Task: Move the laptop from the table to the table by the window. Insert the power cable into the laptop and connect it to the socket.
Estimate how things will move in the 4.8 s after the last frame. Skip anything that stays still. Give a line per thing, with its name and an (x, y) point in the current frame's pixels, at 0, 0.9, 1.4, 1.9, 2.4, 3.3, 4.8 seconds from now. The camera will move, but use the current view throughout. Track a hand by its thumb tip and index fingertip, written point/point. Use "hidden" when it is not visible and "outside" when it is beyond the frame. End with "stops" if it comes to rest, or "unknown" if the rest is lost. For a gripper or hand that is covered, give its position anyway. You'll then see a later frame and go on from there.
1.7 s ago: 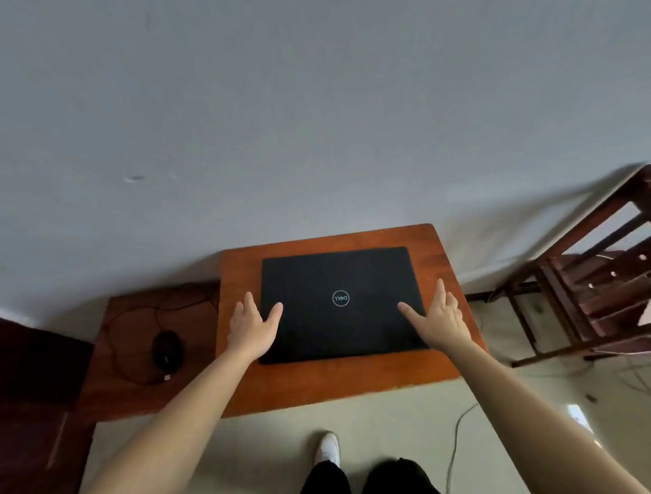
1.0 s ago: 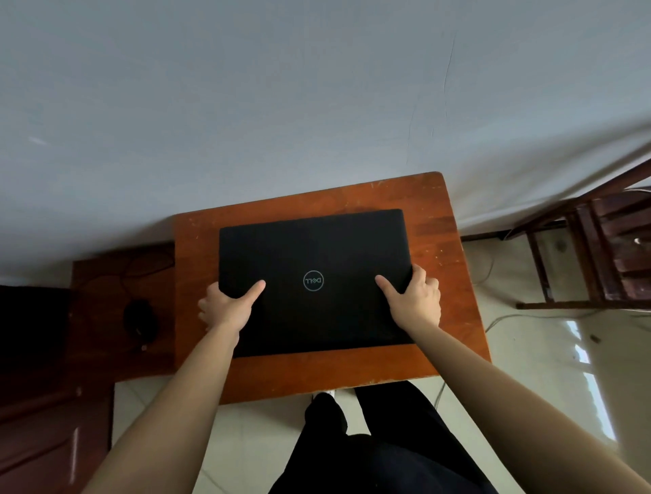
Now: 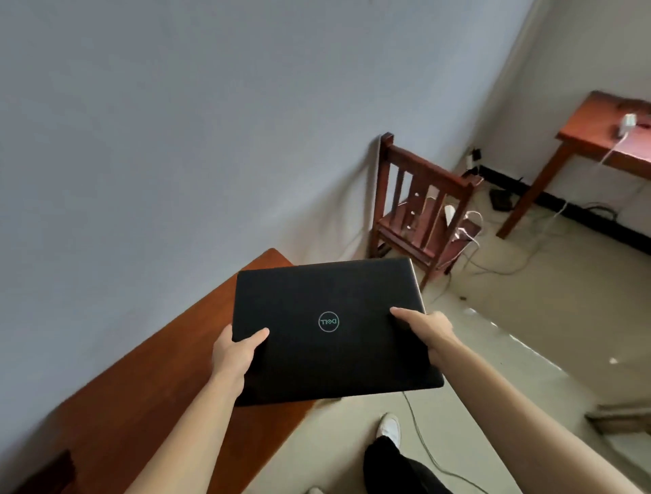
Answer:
black Dell laptop: (331, 328) outside outside outside outside outside outside
left hand: (270, 329)/(253, 322) (590, 194)/(574, 189) outside outside outside outside outside
right hand: (391, 310)/(412, 324) outside outside outside outside outside outside

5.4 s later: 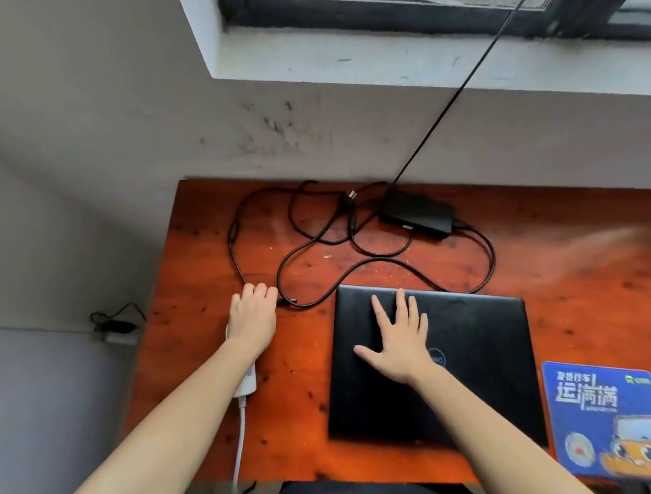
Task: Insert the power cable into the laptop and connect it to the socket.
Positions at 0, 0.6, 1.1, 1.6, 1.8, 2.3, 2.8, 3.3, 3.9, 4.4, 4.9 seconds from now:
left hand: (267, 310)/(271, 299) (286, 296)/(291, 285) (315, 309)/(316, 300) (318, 302)/(321, 293) (318, 302)/(324, 292) (317, 298)/(316, 292) (319, 298)/(323, 293) (308, 297)/(312, 290) (314, 296)/(314, 292) (322, 294)/(321, 292) (316, 299)/(308, 281)
right hand: (356, 345)/(376, 294) (367, 348)/(378, 297) (367, 349)/(378, 297) (367, 349)/(377, 296) (367, 348)/(377, 296) (367, 347)/(377, 295) (367, 348)/(378, 297) (368, 348)/(378, 298) (368, 347)/(378, 297) (367, 348)/(378, 297) (373, 322)/(381, 292)

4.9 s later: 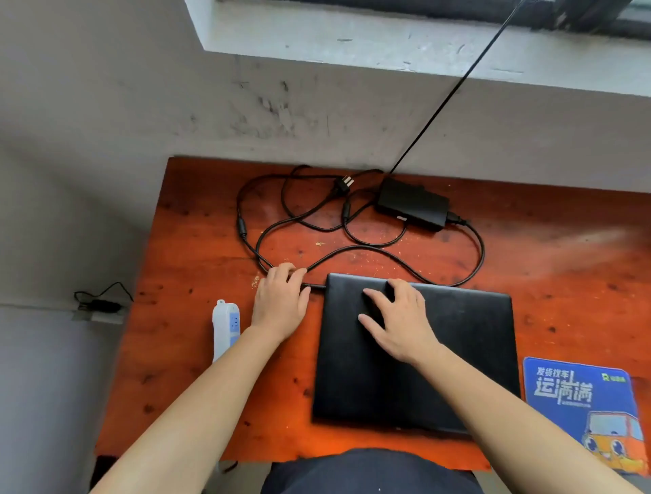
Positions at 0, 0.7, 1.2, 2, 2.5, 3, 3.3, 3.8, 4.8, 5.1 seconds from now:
black power cable with adapter: (356, 224) (364, 218) (373, 227) (349, 291) (354, 290) (351, 296) (350, 300) (354, 304) (360, 296) (359, 275)
white power strip with blue sockets: (226, 331) (226, 331) (226, 331) (221, 353) (229, 352) (237, 354) (239, 352) (235, 345) (243, 327) (228, 306)
left hand: (304, 287)/(297, 269) (302, 310)/(267, 280) (291, 316)/(266, 283) (226, 370)/(218, 353) (253, 377)/(221, 365) (250, 382)/(223, 360) (245, 382)/(217, 359) (244, 381)/(214, 366) (246, 366)/(227, 338) (235, 342)/(208, 309)
right hand: (361, 313)/(370, 283) (322, 193)/(319, 206) (358, 204)/(355, 205) (283, 337)/(288, 338) (280, 365)/(276, 355) (277, 368)/(280, 361) (266, 371)/(283, 366) (258, 366)/(286, 366) (265, 339)/(279, 329) (313, 323)/(314, 311)

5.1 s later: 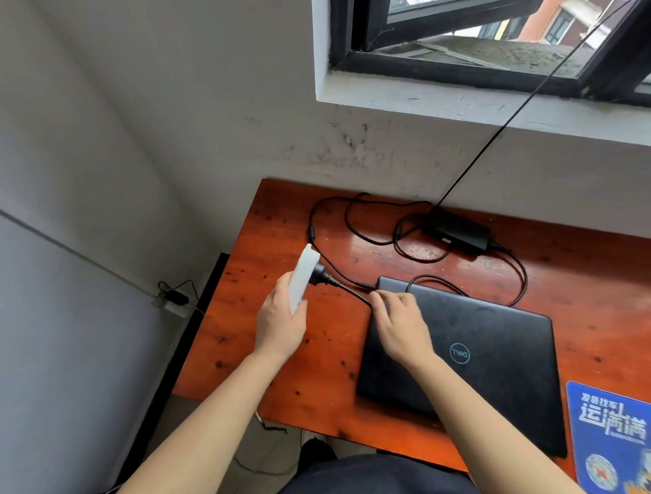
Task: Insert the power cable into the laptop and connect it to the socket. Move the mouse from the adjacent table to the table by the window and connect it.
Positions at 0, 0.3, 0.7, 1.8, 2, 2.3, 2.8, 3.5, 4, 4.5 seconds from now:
black power cable with adapter: (414, 254) (412, 257) (398, 247) (409, 242) stops
white power strip with blue sockets: (302, 278) (281, 294) (248, 306) (248, 317) stops
left hand: (307, 301)/(292, 271) (286, 312)/(269, 290) (262, 317)/(244, 312) (218, 239)/(182, 214) (222, 293)/(167, 267) outside unknown
right hand: (370, 296)/(369, 293) (408, 353)/(413, 366) (380, 260)/(379, 263) (341, 210)/(354, 175) (348, 237)/(355, 191) (227, 365)/(217, 290) unknown

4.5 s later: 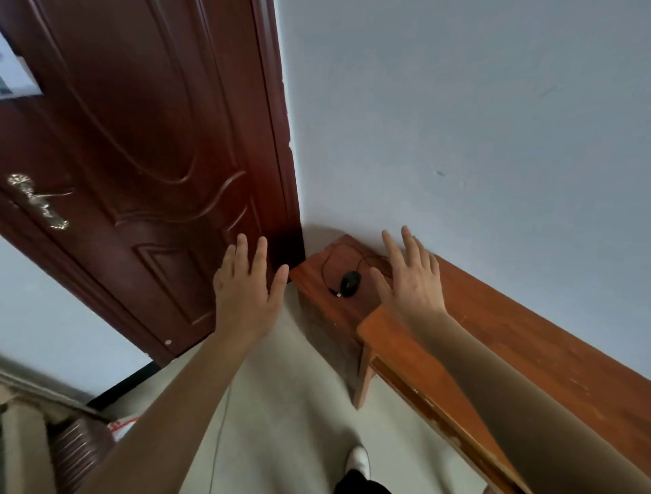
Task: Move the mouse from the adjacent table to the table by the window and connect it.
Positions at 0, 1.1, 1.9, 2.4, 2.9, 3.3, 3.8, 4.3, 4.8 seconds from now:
black wired mouse: (350, 283) (350, 283) (367, 296) (359, 291) (377, 224) (383, 231) outside hidden hidden
left hand: (282, 271)/(259, 244) (340, 221)/(343, 216) (332, 277)/(322, 277) (326, 264)/(325, 263) (353, 189)/(353, 189) (397, 167)/(401, 160) (603, 465)/(620, 468) unknown
right hand: (374, 269)/(388, 233) (372, 247)/(391, 245) (357, 293)/(381, 292) (350, 289)/(376, 287) (367, 232)/(394, 225) (384, 246)/(423, 248) unknown

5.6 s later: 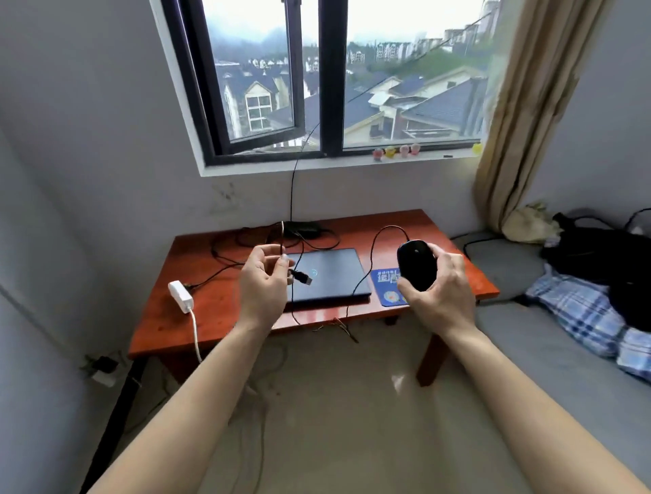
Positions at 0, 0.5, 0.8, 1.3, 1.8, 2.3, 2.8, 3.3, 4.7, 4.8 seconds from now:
black wired mouse: (417, 265) (409, 180) (418, 155) (412, 190) (396, 271) (398, 273) (403, 274) (403, 274) hidden hidden
left hand: (282, 257)/(282, 253) (323, 170)/(325, 165) (350, 159)/(351, 155) (357, 192)/(358, 188) (350, 257)/(351, 254) (347, 259)/(349, 257) (314, 243)/(316, 239) (260, 242)/(262, 236) (243, 276)/(244, 273) (245, 276)/(247, 274)
right hand: (402, 281)/(425, 249) (398, 191)/(418, 175) (408, 166)/(423, 153) (404, 194)/(417, 185) (389, 272)/(401, 267) (390, 272)/(404, 269) (357, 249)/(364, 242) (309, 233)/(309, 237) (276, 263)/(279, 255) (277, 264)/(280, 257)

